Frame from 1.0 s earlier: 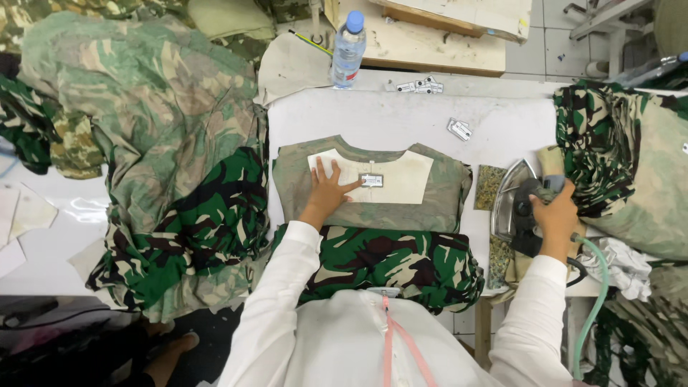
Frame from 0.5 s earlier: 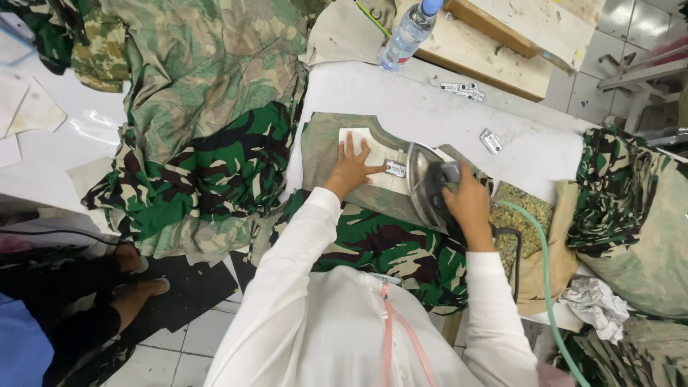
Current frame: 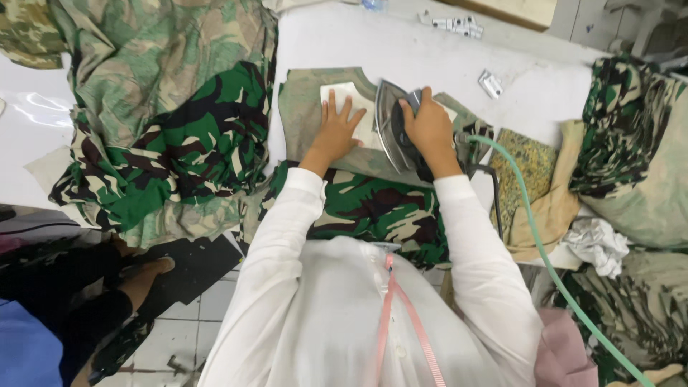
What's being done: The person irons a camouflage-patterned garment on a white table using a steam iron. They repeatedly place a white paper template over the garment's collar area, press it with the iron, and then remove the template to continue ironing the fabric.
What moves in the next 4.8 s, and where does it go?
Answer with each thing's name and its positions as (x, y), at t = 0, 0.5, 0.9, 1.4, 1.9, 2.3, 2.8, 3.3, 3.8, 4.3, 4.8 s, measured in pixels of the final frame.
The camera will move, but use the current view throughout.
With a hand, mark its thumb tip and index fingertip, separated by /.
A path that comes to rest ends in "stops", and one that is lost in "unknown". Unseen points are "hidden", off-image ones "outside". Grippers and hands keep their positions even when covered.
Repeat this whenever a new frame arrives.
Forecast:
steam iron: (404, 129) (399, 133) (507, 173) (530, 185) stops
white paper collar template: (368, 121) (366, 124) (386, 126) (251, 121) (211, 139) stops
camouflage garment panel: (371, 210) (371, 210) (371, 210) (371, 210) (371, 210) (382, 215) (389, 216) (381, 141) (385, 140) (385, 135) (386, 141)
left hand: (361, 144)/(366, 111) (362, 143)/(358, 106) (353, 134)/(325, 99) (220, 160)/(180, 154) (188, 205)/(171, 200) (337, 242)/(345, 228) (347, 213)/(352, 207) (330, 88)/(325, 78) (406, 138)/(417, 115) (335, 91)/(336, 67) (381, 120)/(380, 115)
right hand: (402, 104)/(423, 95) (405, 103)/(421, 94) (522, 142)/(546, 139) (512, 188)/(521, 160) (425, 251)/(426, 232) (421, 248)/(424, 246) (441, 228)/(441, 221) (453, 116)/(450, 109) (438, 150)/(455, 145) (441, 115)/(446, 105) (440, 114)/(442, 113)

